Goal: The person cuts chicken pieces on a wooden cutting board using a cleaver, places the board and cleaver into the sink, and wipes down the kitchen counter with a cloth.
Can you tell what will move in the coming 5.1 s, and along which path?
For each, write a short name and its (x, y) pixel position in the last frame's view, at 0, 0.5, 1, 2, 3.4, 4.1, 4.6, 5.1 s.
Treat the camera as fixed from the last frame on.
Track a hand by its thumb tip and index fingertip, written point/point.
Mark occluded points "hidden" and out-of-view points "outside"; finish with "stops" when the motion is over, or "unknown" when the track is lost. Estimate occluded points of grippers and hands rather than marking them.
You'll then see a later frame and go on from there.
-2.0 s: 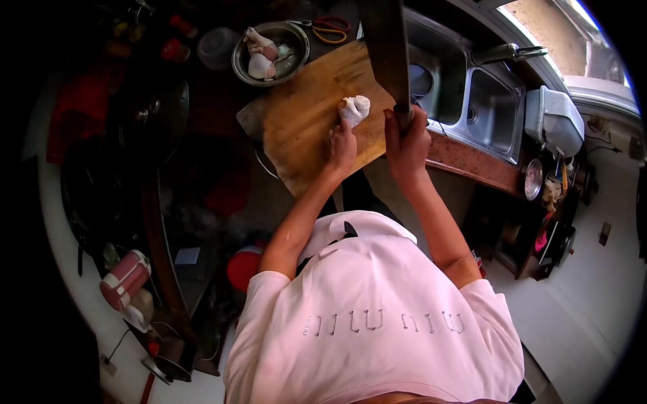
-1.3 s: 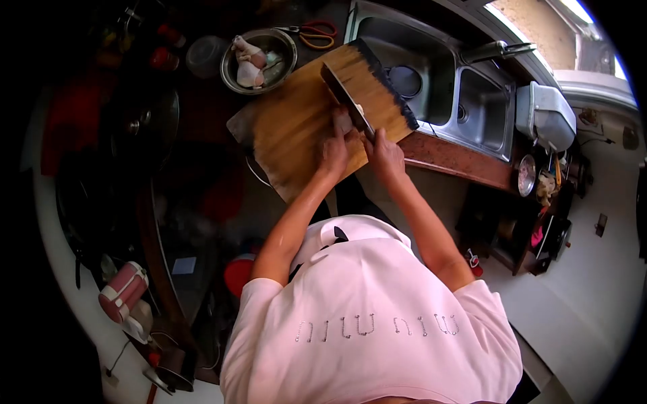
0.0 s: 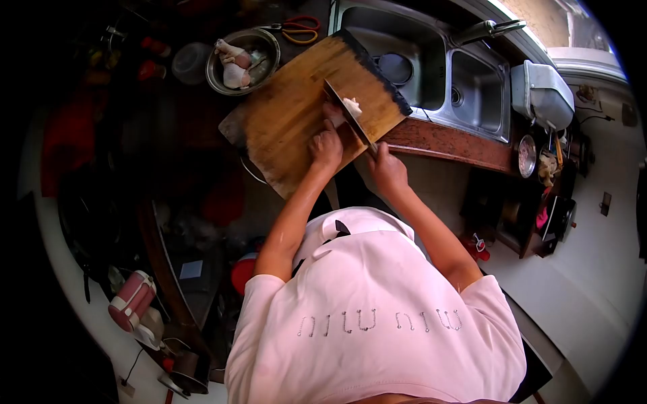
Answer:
steel cleaver: (348, 114) (349, 117) (349, 103) (318, 86) (312, 91) (319, 98) (340, 56) (353, 48)
left hand: (333, 132)/(324, 121) (331, 131)/(324, 124) (317, 122)/(314, 120) (322, 128)/(319, 123) (328, 133)/(324, 130) (333, 129)/(327, 127) stops
right hand: (366, 154)/(381, 151) (370, 157)/(383, 154) (370, 142)/(382, 140) (350, 133)/(363, 128) (349, 132)/(362, 123) (352, 131)/(365, 127) (355, 117)/(369, 109) (355, 111)/(373, 105)

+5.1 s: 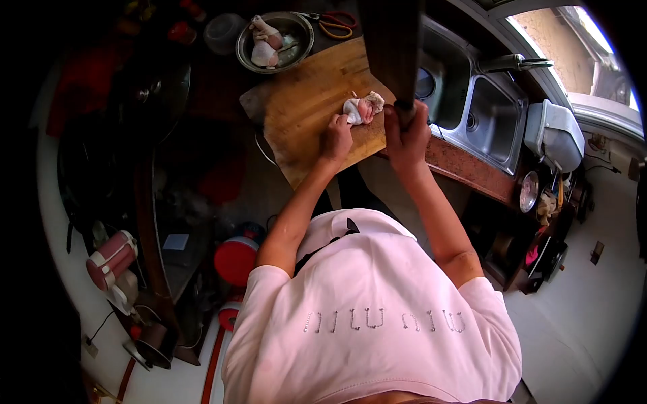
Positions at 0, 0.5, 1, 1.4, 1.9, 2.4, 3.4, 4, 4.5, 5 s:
steel cleaver: (391, 48) (385, 52) (371, 60) (356, 77) (361, 101) (367, 96) (360, 95) (356, 93) (356, 93) (374, 116)
left hand: (350, 124)/(348, 119) (353, 124)/(352, 122) (355, 124)/(351, 122) (358, 122)/(355, 118) (362, 121)/(357, 113) (359, 121)/(356, 114) (358, 123)/(356, 117) (362, 122)/(360, 114) (362, 122)/(361, 115) (354, 109)/(350, 111)
right hand: (380, 109)/(398, 107) (379, 113)/(396, 108) (378, 121)/(395, 118) (378, 127)/(393, 127) (380, 144)/(392, 142) (382, 134)/(389, 134) (380, 134)/(389, 134) (374, 126)/(381, 122) (376, 127)/(381, 124) (392, 148)/(400, 149)

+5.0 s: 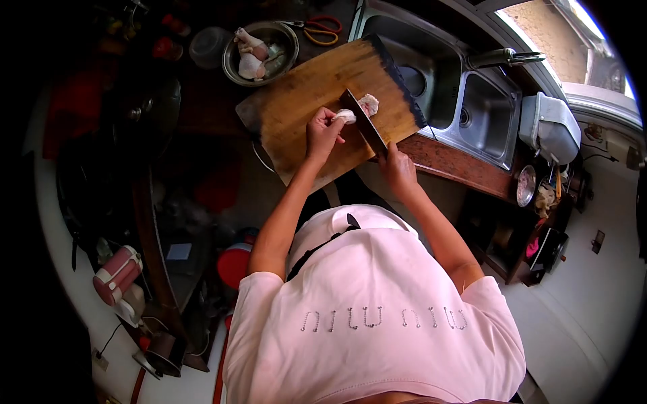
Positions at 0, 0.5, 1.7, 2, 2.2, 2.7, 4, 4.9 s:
steel cleaver: (363, 122) (354, 127) (366, 115) (367, 104) (366, 103) (336, 98) (337, 109) (336, 80)
raw chicken drumstick: (354, 113) (371, 104) stops
raw chicken drumstick: (252, 45) (252, 45) (247, 50) (255, 54) (299, 79) (336, 120) stops
left hand: (342, 118)/(338, 121) (318, 112)/(311, 96) (243, 58)/(236, 56) (236, 58)/(236, 61) (277, 81)/(284, 90) (324, 120)/(317, 123) (327, 123)/(322, 126) (320, 117)/(316, 123)
right hand: (382, 154)/(390, 154) (378, 159)/(386, 158) (384, 151)/(393, 149) (384, 143)/(393, 146) (383, 145)/(392, 142) (363, 145)/(376, 141) (356, 136)/(366, 128) (359, 126)/(370, 117)

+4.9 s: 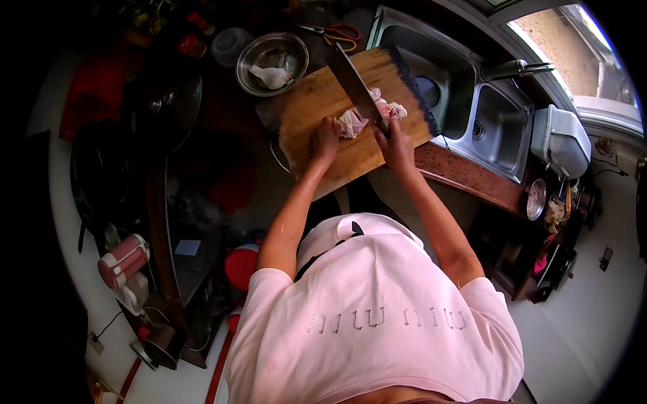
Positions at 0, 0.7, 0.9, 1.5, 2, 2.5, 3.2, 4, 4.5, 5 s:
steel cleaver: (354, 85) (346, 97) (350, 64) (359, 64) (351, 97) (356, 112) (362, 119) (346, 101) (338, 107) (342, 104)
left hand: (337, 120)/(332, 126) (342, 125)/(339, 133) (342, 127)/(336, 132) (343, 128)/(337, 132) (344, 129)/(339, 134) (343, 129)/(339, 135) (332, 127)/(334, 139) (348, 142)/(342, 137) (350, 147)/(344, 141) (351, 146)/(346, 144)
right hand: (374, 130)/(385, 122) (370, 135)/(381, 124) (375, 120)/(389, 110) (377, 122)/(393, 112) (381, 138)/(392, 133) (384, 149)/(397, 146) (390, 154)/(402, 150) (369, 146)/(382, 145) (364, 146)/(378, 144) (364, 142)/(376, 138)

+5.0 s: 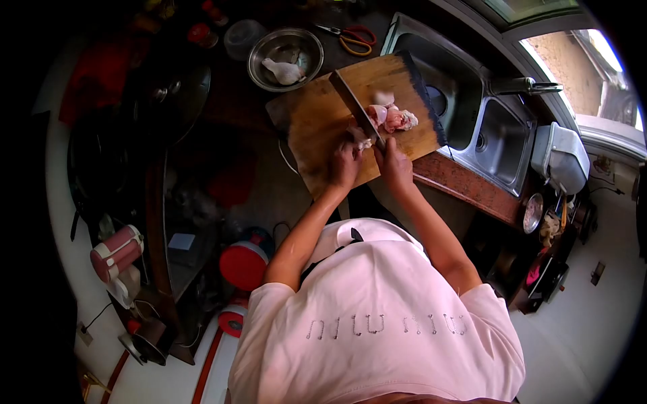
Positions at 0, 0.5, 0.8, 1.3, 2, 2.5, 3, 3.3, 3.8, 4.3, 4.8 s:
steel cleaver: (355, 107) (350, 104) (345, 113) (368, 76) (350, 112) (363, 80) (351, 91) (359, 119) (361, 122) (346, 109) (346, 108)
raw chicken drumstick: (360, 135) (362, 128) (361, 130) (360, 130) (361, 134) (360, 131) (360, 131) (362, 130) (360, 126) (351, 116) (358, 118)
left hand: (361, 150)/(355, 148) (367, 149)/(353, 136) (365, 153)/(365, 142) (366, 154)/(364, 147) (367, 154)/(367, 150) (368, 156)/(367, 145) (366, 154)/(367, 144) (372, 155)/(371, 147) (374, 150)/(370, 137) (361, 137)/(359, 122) (360, 135)/(361, 125)
right hand: (374, 147)/(386, 144) (379, 146)/(390, 143) (374, 152)/(385, 148) (384, 144)/(400, 129) (374, 152)/(387, 150) (384, 144)/(399, 136) (382, 146)/(397, 143) (385, 160)/(397, 156) (388, 158)/(393, 154) (374, 140)/(378, 136) (375, 141)/(379, 134)

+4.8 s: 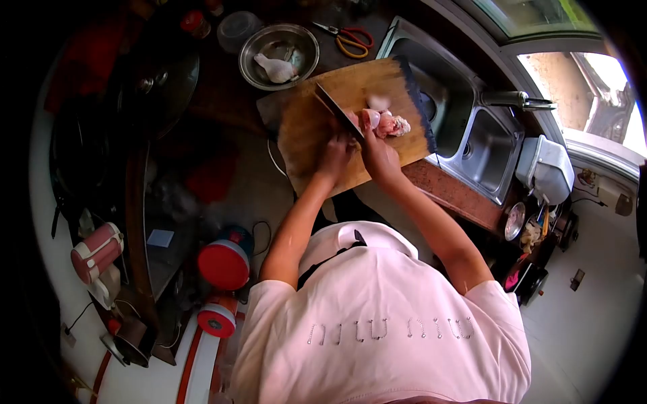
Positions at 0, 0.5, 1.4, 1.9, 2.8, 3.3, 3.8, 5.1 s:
steel cleaver: (339, 112) (347, 124) (357, 120) (366, 114) (362, 122) (370, 122) (373, 122) (337, 121)
raw chicken drumstick: (349, 122) (351, 129) (343, 138) (345, 137) (367, 106) stops
pale raw chicken drumstick: (277, 69) (277, 69) (277, 69) (277, 69) (277, 69) (281, 70) (296, 65) (345, 142)
left hand: (350, 139)/(352, 130) (354, 145)/(354, 136) (348, 150)/(341, 145) (351, 154)/(344, 148) (327, 128)/(330, 119) (268, 66)/(274, 58) (284, 79)/(278, 72) (335, 154)/(335, 144)
right hand: (366, 147)/(370, 141) (375, 158)/(378, 155) (384, 152)/(387, 150) (387, 146)/(391, 142) (382, 162)/(389, 159) (386, 156)/(393, 156) (387, 164)/(397, 159) (370, 154)/(382, 147)

